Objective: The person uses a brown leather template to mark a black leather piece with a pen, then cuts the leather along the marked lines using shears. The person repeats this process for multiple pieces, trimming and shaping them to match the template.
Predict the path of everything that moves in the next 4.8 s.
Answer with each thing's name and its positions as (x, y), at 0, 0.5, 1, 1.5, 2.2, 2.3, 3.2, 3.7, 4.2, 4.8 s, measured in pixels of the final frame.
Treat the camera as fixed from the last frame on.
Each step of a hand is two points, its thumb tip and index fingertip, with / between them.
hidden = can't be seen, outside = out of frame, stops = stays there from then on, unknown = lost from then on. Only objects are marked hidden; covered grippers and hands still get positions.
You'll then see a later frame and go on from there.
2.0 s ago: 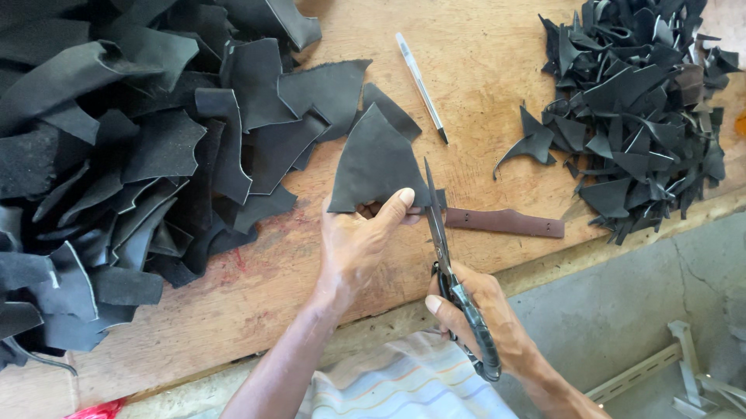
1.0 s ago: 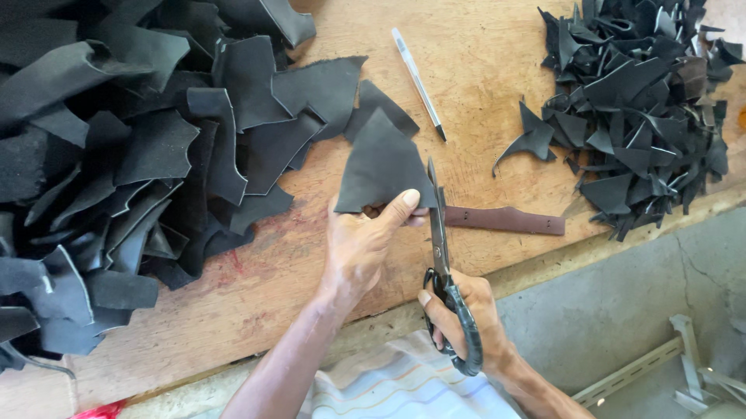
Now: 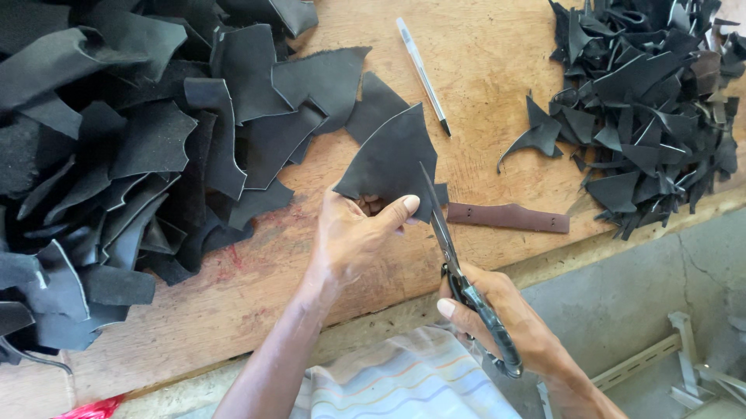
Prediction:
black leather piece trimmed to a strip: (394, 163) (393, 163) (391, 160) (394, 163) (403, 169) (402, 169) (406, 185) (415, 207) (414, 207) (420, 221)
left hand: (415, 197)/(410, 182) (409, 190)/(410, 185) (407, 187)/(410, 177) (407, 189)/(412, 184) (413, 195)/(418, 189) (412, 196)/(417, 188) (401, 186)/(409, 175) (407, 196)/(425, 176) (404, 193)/(423, 177) (415, 212)/(432, 216)

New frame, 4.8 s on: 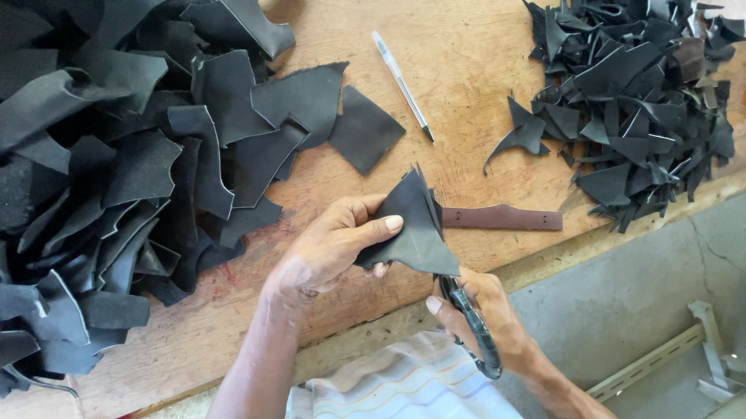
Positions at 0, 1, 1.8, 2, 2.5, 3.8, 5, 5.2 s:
metal shears with black wrapped handles: (449, 283) (467, 288) (454, 277) (452, 277) (453, 277) (464, 287) (442, 287) (441, 286)
black leather piece trimmed to a strip: (408, 228) (361, 196) (372, 199) (371, 199) (371, 200) (391, 206) (398, 174) (398, 175)
left hand: (402, 220)/(420, 222) (367, 194)/(391, 181) (377, 206)/(395, 176) (376, 205)/(392, 178) (375, 206)/(394, 180) (390, 223)/(378, 199) (386, 199)/(376, 178) (389, 200)/(381, 177)
right hand: (433, 302)/(444, 308) (454, 326)/(459, 314) (439, 309)/(454, 309) (440, 311)/(454, 311) (443, 313)/(455, 312) (453, 328)/(469, 319) (428, 321)/(440, 320) (426, 321)/(438, 318)

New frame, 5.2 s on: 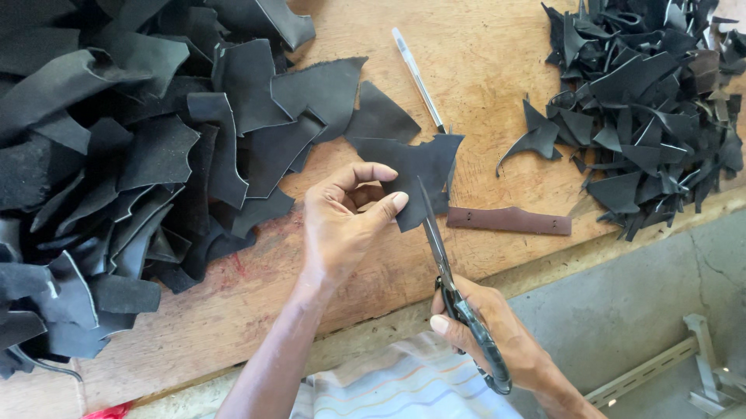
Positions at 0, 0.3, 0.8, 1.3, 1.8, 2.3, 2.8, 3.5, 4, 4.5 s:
metal shears with black wrapped handles: (449, 286) (447, 286) (446, 288) (446, 293) (462, 288) (536, 185) (516, 117) (559, 119) stops
black leather piece trimmed to a strip: (410, 173) (411, 175) (412, 178) (422, 211) (448, 225) (426, 173) (338, 195) (344, 197) (354, 221) (352, 229)
small triangular black leather offcut: hidden hidden hidden hidden (490, 217) (485, 164) hidden hidden hidden hidden
left hand: (400, 199)/(393, 175) (401, 201)/(396, 172) (403, 202)/(395, 168) (422, 235)/(416, 199) (451, 248)/(447, 209) (431, 192)/(436, 165) (331, 211)/(324, 180) (330, 204)/(328, 176) (330, 232)/(351, 203) (349, 267)/(368, 217)
right hand: (433, 322)/(443, 319) (434, 318)/(445, 319) (433, 320)/(446, 327) (436, 322)/(447, 331) (446, 307)/(449, 313) (490, 216)/(520, 227) (486, 161)/(528, 160) (427, 186)/(425, 178) (406, 232)/(397, 200) (408, 227)/(391, 203)

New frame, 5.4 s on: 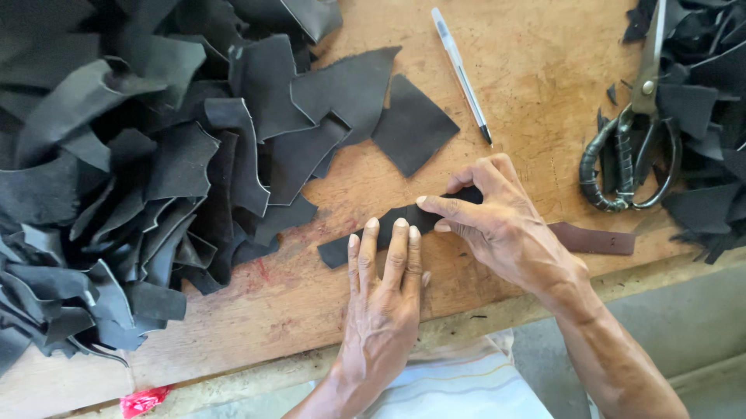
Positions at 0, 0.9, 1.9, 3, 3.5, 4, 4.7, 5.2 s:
black leather piece trimmed to a strip: (367, 240) (368, 242) (365, 240) (336, 46) (360, 49) outside outside outside
short black leather strip: (449, 204) (449, 209) (445, 208) (472, 133) (518, 171) outside outside outside
white ballpoint pen: (463, 77) (463, 77) (463, 77) (463, 77) (463, 77) (463, 77) (518, 113) (522, 126)
triangular black leather scrap with a notch: (349, 90) (349, 90) (349, 90) (349, 90) (349, 90) (349, 90) (357, 114) (394, 195)
left hand: (426, 277)/(411, 232) (423, 289)/(417, 239) (404, 266)/(413, 223) (329, 69)/(320, 51) (357, 74)/(344, 60) outside (355, 146)/(334, 86) (369, 205)/(367, 182)
right hand: (444, 227)/(422, 204) (445, 236)/(425, 210) (470, 226)/(466, 187) (481, 148)/(471, 123) (518, 195)/(511, 169) outside (504, 110)/(514, 92) (405, 231)/(399, 190)

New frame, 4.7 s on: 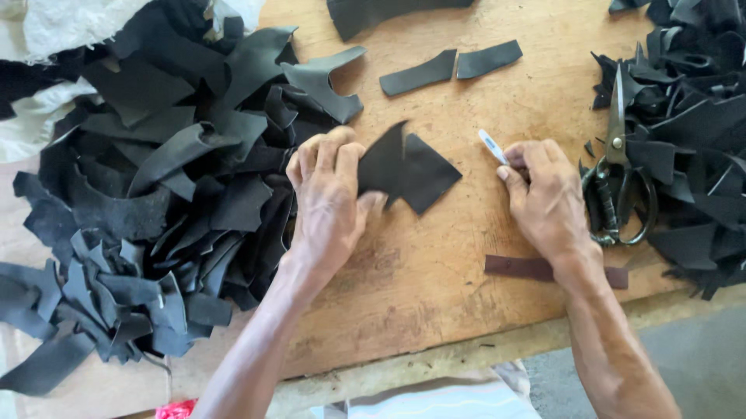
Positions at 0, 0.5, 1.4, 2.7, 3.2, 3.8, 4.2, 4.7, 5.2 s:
brown leather template: (548, 270) (548, 270) (548, 270) (548, 270) (548, 270) (548, 270) (554, 271) (446, 271) (428, 262)
triangular black leather scrap with a notch: (379, 169) (408, 235) (407, 200) (389, 194) stops
curved hook-shaped black leather piece: hidden hidden hidden (325, 104) (435, 240) (422, 247) (423, 260) stops
left hand: (376, 194)/(361, 148) (386, 244)/(385, 225) (383, 272)/(360, 236) (357, 259)/(355, 231) (312, 251)/(337, 235) (363, 276)/(357, 251) (360, 289)/(358, 269) (356, 294)/(349, 276) (359, 297)/(348, 276)
right hand: (502, 167)/(509, 152) (418, 267)/(413, 232) (426, 227)/(438, 200) (361, 142)/(344, 129) (461, 240)/(447, 221) (487, 254)/(475, 226) (560, 285)/(567, 252) (467, 269)/(459, 254) (447, 254)/(442, 235)

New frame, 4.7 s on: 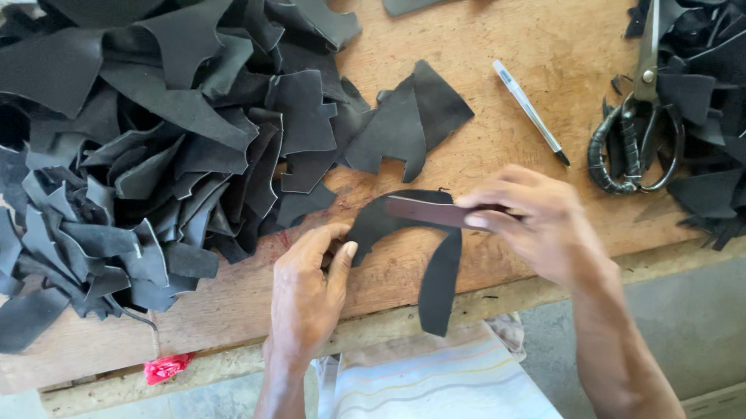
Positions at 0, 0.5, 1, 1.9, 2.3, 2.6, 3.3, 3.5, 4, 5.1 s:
brown leather template: (457, 214) (436, 206) (445, 211) (446, 211) (445, 212) (445, 211) (442, 211) (440, 211) (441, 211) (464, 172)
left hand: (354, 245)/(346, 226) (356, 248)/(345, 227) (356, 250)/(345, 231) (356, 244)/(344, 222) (355, 255)/(368, 219) (354, 264)/(370, 222) (360, 270)/(374, 223) (363, 275)/(374, 225) (361, 275)/(371, 227) (361, 254)/(347, 226)
right hand: (473, 219)/(465, 202) (452, 203)/(447, 183) (475, 234)/(467, 197) (473, 235)/(466, 198) (473, 237)/(463, 200) (470, 236)/(463, 199) (472, 234)/(465, 198) (474, 236)/(466, 199) (471, 238)/(468, 195) (477, 208)/(490, 184)

